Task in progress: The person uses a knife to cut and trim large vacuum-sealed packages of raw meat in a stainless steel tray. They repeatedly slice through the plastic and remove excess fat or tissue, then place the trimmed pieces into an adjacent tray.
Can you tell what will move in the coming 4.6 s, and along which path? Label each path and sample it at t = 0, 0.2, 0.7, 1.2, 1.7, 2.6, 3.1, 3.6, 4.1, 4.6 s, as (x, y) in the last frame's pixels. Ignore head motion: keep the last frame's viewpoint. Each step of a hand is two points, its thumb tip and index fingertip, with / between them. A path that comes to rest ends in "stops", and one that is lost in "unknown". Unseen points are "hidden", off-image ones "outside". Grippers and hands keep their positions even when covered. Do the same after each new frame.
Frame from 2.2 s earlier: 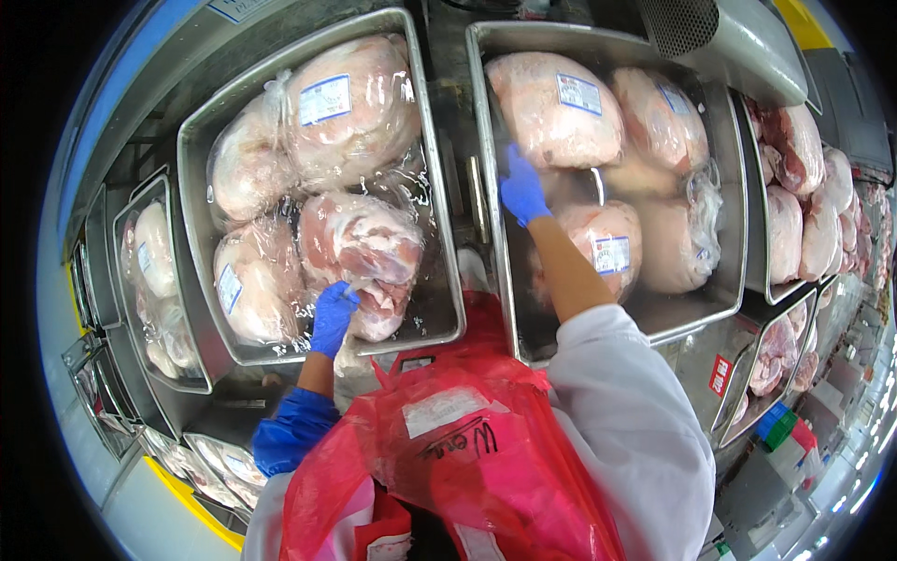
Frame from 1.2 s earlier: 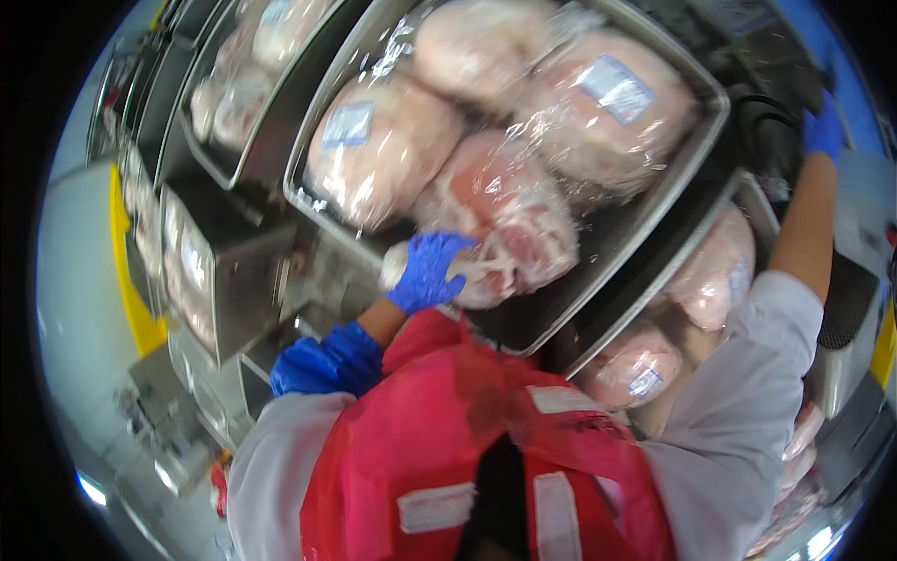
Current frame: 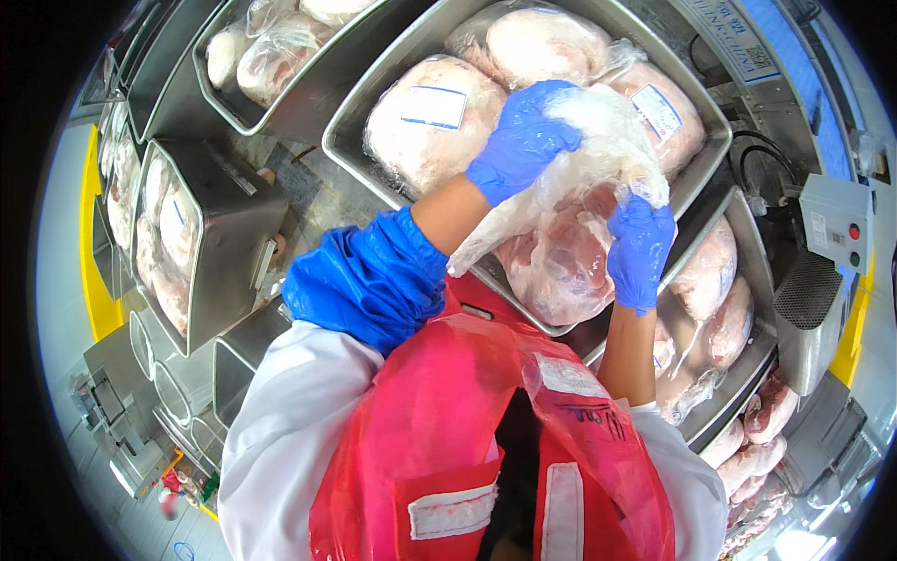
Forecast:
large raw pork leg: (563, 245) (572, 246) (566, 229) (520, 191) (337, 138) (359, 144) (353, 146) (385, 148) (395, 135) (384, 147)
clear plastic meat wrapper: (589, 147) (605, 152) (566, 172) (521, 99) (328, 73) (344, 86) (340, 93) (359, 95) (356, 89) (334, 110)
left hand: (576, 147)/(580, 94) (566, 149)/(573, 114) (502, 187)/(522, 194) (451, 138)/(481, 145) (277, 116)/(291, 122) (297, 160)/(267, 132) (416, 157)/(394, 143) (381, 138)/(366, 113) (363, 135)/(348, 110) (341, 155)/(319, 136)
right hand: (625, 199)/(625, 192) (659, 198)/(658, 198) (640, 205)/(643, 198) (628, 85)/(629, 63) (403, 63)/(403, 62) (343, 124)/(352, 127) (354, 133)/(355, 122) (464, 95)/(464, 64) (794, 139)/(796, 142) (810, 123)/(815, 118)

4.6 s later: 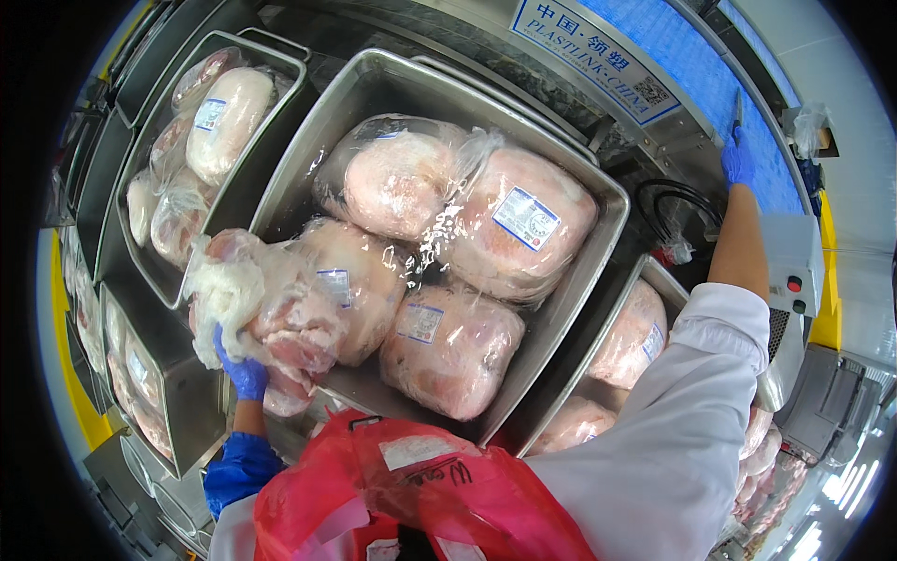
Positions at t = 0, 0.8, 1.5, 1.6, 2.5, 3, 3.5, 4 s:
long knife with black handle: (737, 119) (636, 249) (397, 449) (391, 450) (364, 453) (374, 432) (379, 419) (387, 421)
large raw pork leg: (278, 316) (267, 329) (264, 346) (268, 341) (286, 330) (282, 340) (286, 332) (292, 326)
clear plastic meat wrapper: (227, 292) (231, 287) (231, 274) (235, 269) (253, 250) (249, 264) (242, 259) (241, 257)
left hand: (244, 333)/(223, 319) (258, 336)/(233, 318) (252, 296)/(206, 240) (250, 289)/(209, 238) (257, 275)/(233, 227) (252, 289)/(236, 246) (240, 284)/(218, 253) (231, 281)/(216, 249)
right hand: (728, 137)/(734, 127) (652, 271)/(642, 239) (458, 490)/(461, 460) (459, 487)/(454, 461) (437, 499)/(440, 460) (426, 486)/(425, 453) (418, 457)/(414, 431) (430, 456)/(425, 426)

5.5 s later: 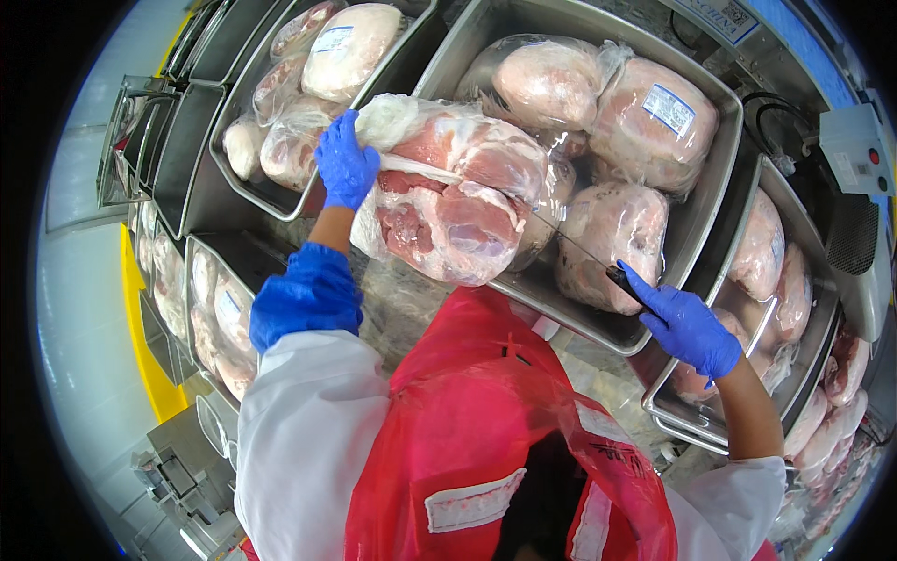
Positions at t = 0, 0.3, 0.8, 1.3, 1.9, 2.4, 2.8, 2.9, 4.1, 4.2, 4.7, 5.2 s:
long knife with black handle: (582, 248) (573, 255) (571, 264) (570, 261) (572, 272) (579, 249) (578, 265) (576, 264) (568, 114) (532, 111) (525, 86) (533, 124)
large raw pork leg: (451, 189) (451, 196) (456, 196) (452, 194) (452, 195) (445, 189) (449, 190) (450, 192) (442, 194) (435, 193) (436, 187) (430, 182)
clear plastic meat wrapper: (385, 129) (374, 140) (387, 144) (385, 138) (388, 134) (380, 135) (383, 141) (385, 141) (404, 148) (399, 152) (410, 156) (405, 157)
left hand: (368, 147)/(360, 114) (438, 198)/(443, 180) (451, 201)/(449, 204) (441, 179)/(445, 181) (439, 142)/(448, 149) (422, 138)/(424, 144) (453, 164)/(454, 165) (455, 161)/(455, 162) (477, 197)/(475, 201) (473, 203)/(473, 206) (468, 208)/(472, 208) (460, 207)/(461, 209)
right hand: (646, 319)/(637, 276) (630, 330)/(626, 283) (617, 334)/(616, 295) (621, 334)/(614, 284) (615, 342)/(610, 295) (645, 338)/(638, 286) (608, 344)/(614, 297) (592, 335)/(601, 297) (693, 72)/(607, 53) (642, 20)/(563, 29) outside/(535, 18) (604, 12)/(547, 29)

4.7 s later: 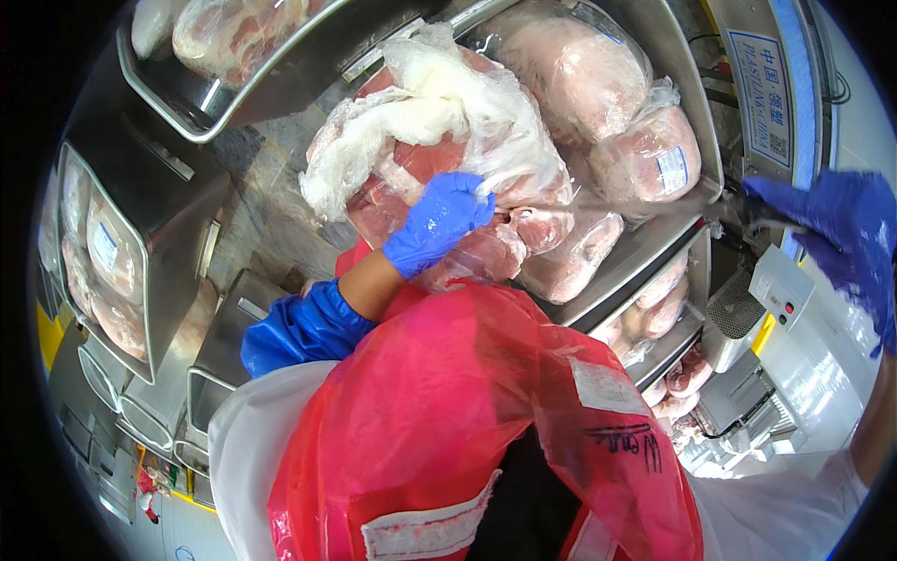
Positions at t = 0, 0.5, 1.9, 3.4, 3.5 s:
long knife with black handle: (666, 209) (642, 239) (655, 203) (610, 235) (614, 235)
left hand: (488, 221)/(486, 215) (483, 221)/(479, 218) (485, 226)/(483, 217) (461, 213)/(465, 220) (461, 212)/(466, 220)
right hand: (779, 254)/(742, 208) (767, 250)/(731, 204) (777, 236)/(741, 189) (702, 283)/(684, 238) (707, 283)/(689, 236)

